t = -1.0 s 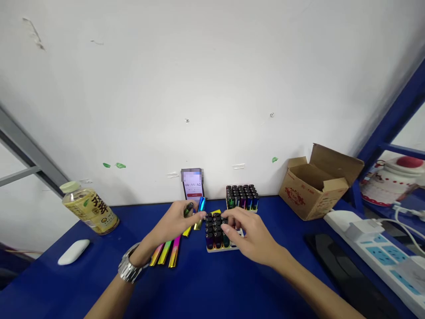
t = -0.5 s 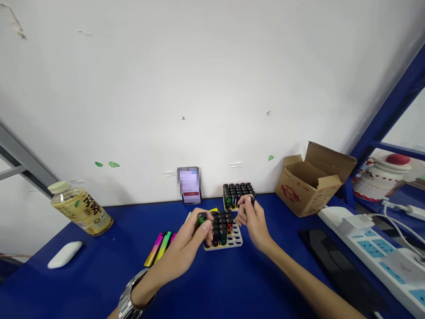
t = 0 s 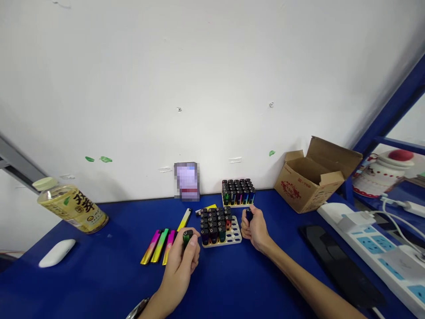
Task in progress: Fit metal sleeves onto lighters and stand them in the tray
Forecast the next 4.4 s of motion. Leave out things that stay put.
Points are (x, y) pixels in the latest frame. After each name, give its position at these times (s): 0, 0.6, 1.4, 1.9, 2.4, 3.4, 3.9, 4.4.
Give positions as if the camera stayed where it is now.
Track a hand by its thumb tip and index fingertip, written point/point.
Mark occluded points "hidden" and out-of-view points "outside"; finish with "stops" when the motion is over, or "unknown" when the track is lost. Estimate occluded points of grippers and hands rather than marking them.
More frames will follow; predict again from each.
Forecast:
green-sleeved lighter: (187, 241) (189, 241) (186, 249) (187, 251) (221, 250) hidden hidden hidden
blue-sleeved lighter: (243, 211) (239, 221) (236, 226) hidden hidden hidden hidden hidden
partly filled white lighter tray: (220, 228) (220, 228) (220, 228) (220, 228) (220, 228) (220, 228) (220, 228) (206, 230)
bunch of iridescent metal sleeves: (159, 246) (159, 246) (159, 246) (159, 246) (159, 246) (163, 242) (174, 206) (172, 184)
left hand: (195, 234)/(197, 237) (198, 235)/(200, 239) (198, 241)/(188, 257) (198, 247)/(188, 260) (211, 266)/(211, 250) (166, 244)/(166, 233) (177, 209)/(179, 203) (184, 182)/(178, 176)

